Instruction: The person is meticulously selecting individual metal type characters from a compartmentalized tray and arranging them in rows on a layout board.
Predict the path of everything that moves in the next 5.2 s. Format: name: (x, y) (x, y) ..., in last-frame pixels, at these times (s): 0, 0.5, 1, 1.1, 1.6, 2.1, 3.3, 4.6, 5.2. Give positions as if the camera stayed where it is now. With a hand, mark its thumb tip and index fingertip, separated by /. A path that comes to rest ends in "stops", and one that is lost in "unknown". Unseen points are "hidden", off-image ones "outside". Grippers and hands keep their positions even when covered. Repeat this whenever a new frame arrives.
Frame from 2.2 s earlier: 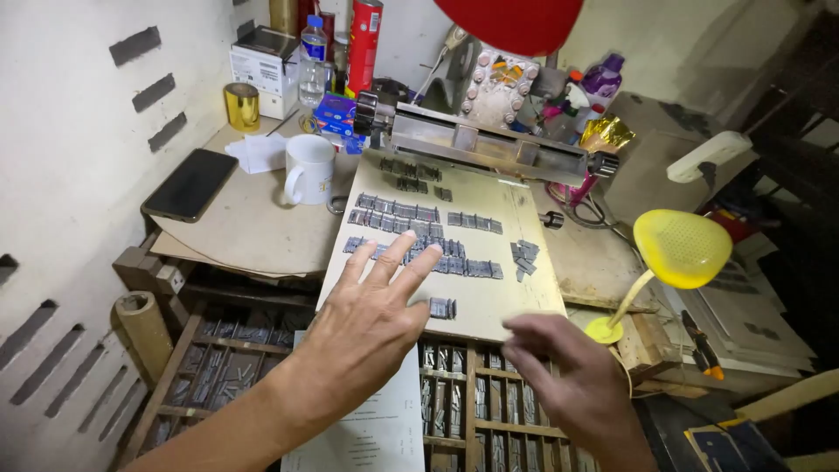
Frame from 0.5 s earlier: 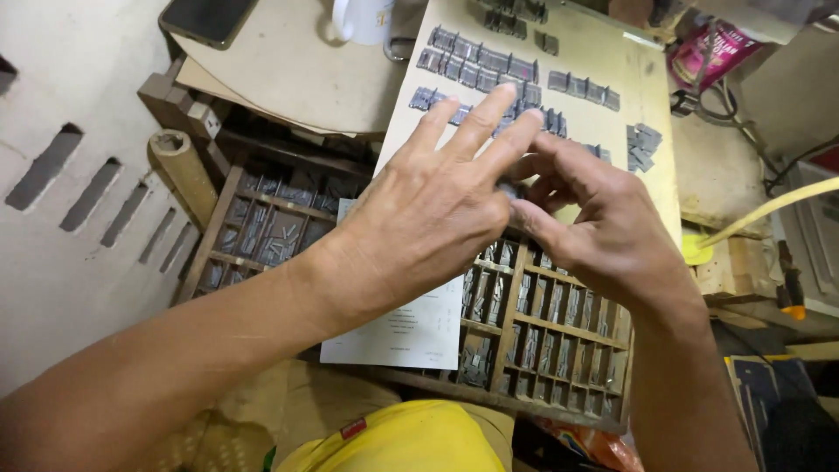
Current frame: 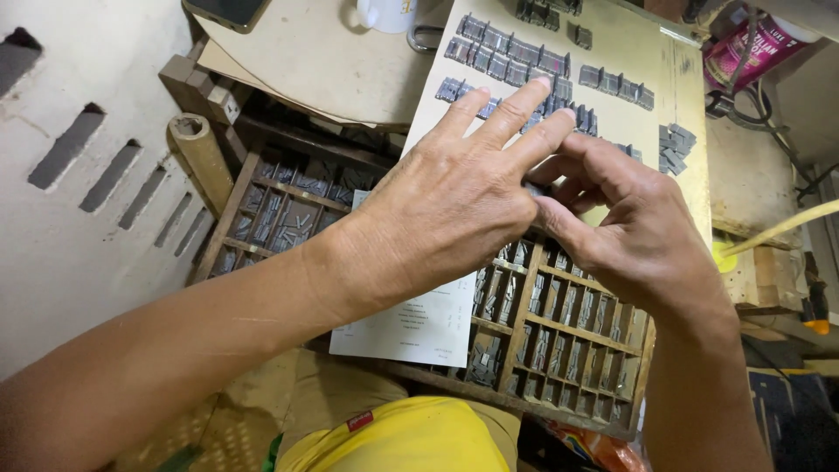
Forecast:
left hand: (523, 199)/(512, 200) (454, 156)/(519, 165) (428, 169)/(474, 117) (433, 171)/(478, 118) (435, 177)/(462, 150) (417, 129)/(444, 92) (528, 13)/(537, 1) outside (543, 35)/outside
right hand: (530, 204)/(525, 171) (529, 212)/(528, 143) (495, 205)/(504, 129) (492, 203)/(505, 130) (492, 200)/(496, 142) (702, 240)/(700, 222) (728, 256)/(714, 243) (590, 45)/(578, 37) (557, 23)/(568, 26)

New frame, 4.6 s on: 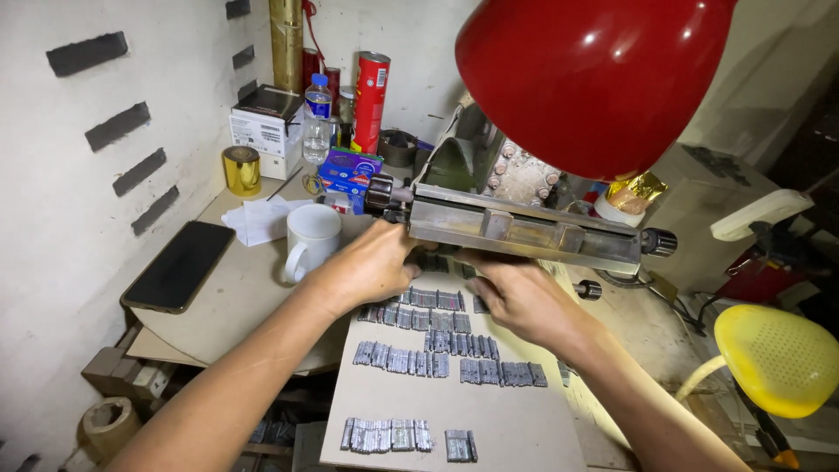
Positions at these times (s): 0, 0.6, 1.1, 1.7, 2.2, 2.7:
left hand: (428, 265)/(429, 245) (439, 271)/(430, 244) (439, 268)/(429, 259) (460, 326)/(468, 301) (532, 418)/(542, 396) (510, 456)/(539, 406)
right hand: (471, 291)/(463, 279) (445, 271)/(456, 265) (471, 287)/(485, 292) (538, 352)/(531, 316) (574, 457)/(564, 415) (554, 443)/(543, 415)

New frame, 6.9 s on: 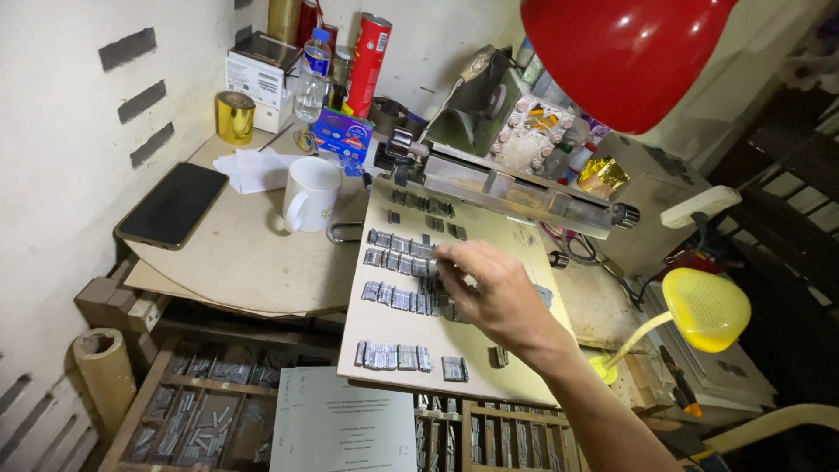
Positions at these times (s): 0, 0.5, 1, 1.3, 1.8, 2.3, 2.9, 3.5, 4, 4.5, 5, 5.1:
slim gray metal type piece: (437, 256) (530, 362) outside outside (479, 465) (485, 471) (521, 434) (517, 391) (517, 386) (518, 382) stops
right hand: (444, 273)/(429, 257) (548, 353)/(543, 333) outside/(508, 445) outside/(491, 455) outside/(490, 452) outside/(490, 459) (539, 459)/(540, 436) (532, 414)/(548, 384) (508, 363)/(506, 331) (444, 320)/(436, 270) (444, 315)/(429, 273) (451, 310)/(433, 273)

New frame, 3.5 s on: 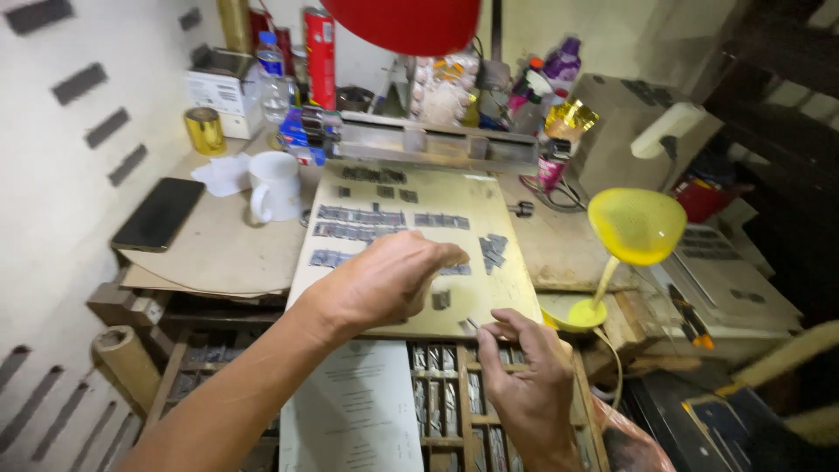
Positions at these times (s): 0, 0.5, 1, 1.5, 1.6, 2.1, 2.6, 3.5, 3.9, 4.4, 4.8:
left hand: (414, 264)/(464, 255) (292, 239)/(320, 210) (284, 252)/(307, 223) (281, 256)/(302, 225) (282, 256)/(304, 226) (294, 259)/(311, 228) (287, 260)/(308, 233) (297, 257)/(317, 235) (284, 261)/(304, 237) (290, 263)/(315, 238) (324, 247)/(347, 263)
right hand: (482, 342)/(494, 313) (456, 300)/(453, 272) (393, 270)/(382, 226) (395, 266)/(377, 231) (400, 260)/(379, 230) (400, 267)/(375, 226) (392, 266)/(369, 233) (423, 274)/(416, 267) (396, 268)/(403, 270) (475, 275)/(468, 265) (501, 287)/(491, 271)

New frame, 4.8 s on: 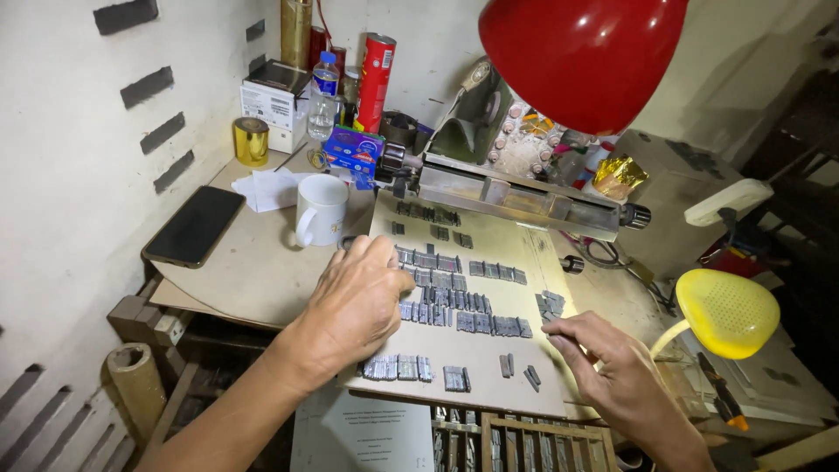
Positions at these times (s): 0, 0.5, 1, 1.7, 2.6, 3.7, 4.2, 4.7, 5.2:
thin gray metal type piece: hidden hidden hidden (435, 298) (475, 369) stops
left hand: (372, 287)/(393, 305) (389, 294)/(417, 303) (383, 298)/(419, 303) (389, 304)/(419, 304) (369, 293)/(401, 300) (331, 318)/(369, 298) (331, 317)/(370, 297) (334, 316)/(371, 295) (335, 316)/(373, 289)
right hand: (555, 352)/(543, 331) (556, 358)/(541, 336) (555, 316)/(534, 314) (439, 318)/(436, 300) (478, 332)/(455, 321) (468, 328)/(446, 310) (466, 328)/(451, 316) (465, 330)/(447, 308) (468, 327)/(446, 303)

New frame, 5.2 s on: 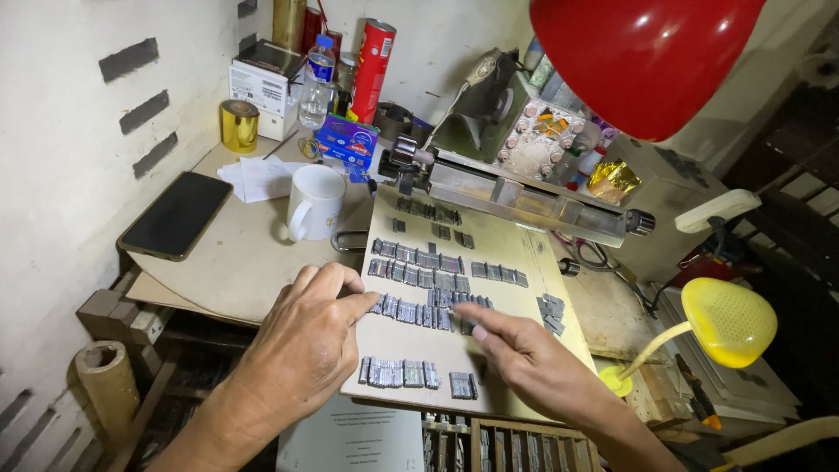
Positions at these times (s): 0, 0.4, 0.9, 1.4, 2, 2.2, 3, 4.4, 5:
thin gray metal type piece: hidden hidden (432, 289) (437, 291) (435, 291) (450, 288) (545, 365) (559, 367) (524, 403)
left hand: (337, 319)/(376, 291) (342, 314)/(382, 287) (374, 307)/(412, 303) (393, 311)/(412, 313) (401, 311)/(422, 307) (399, 311)/(419, 311) (384, 314)/(415, 317) (374, 297)/(418, 289) (383, 412)/(437, 370)
right hand: (477, 333)/(451, 307) (450, 303)/(442, 292) (435, 307)/(432, 285) (442, 306)/(435, 289) (443, 305)/(437, 299) (453, 303)/(445, 287) (551, 383)/(538, 360) (565, 387)/(559, 364) (535, 424)/(517, 394)

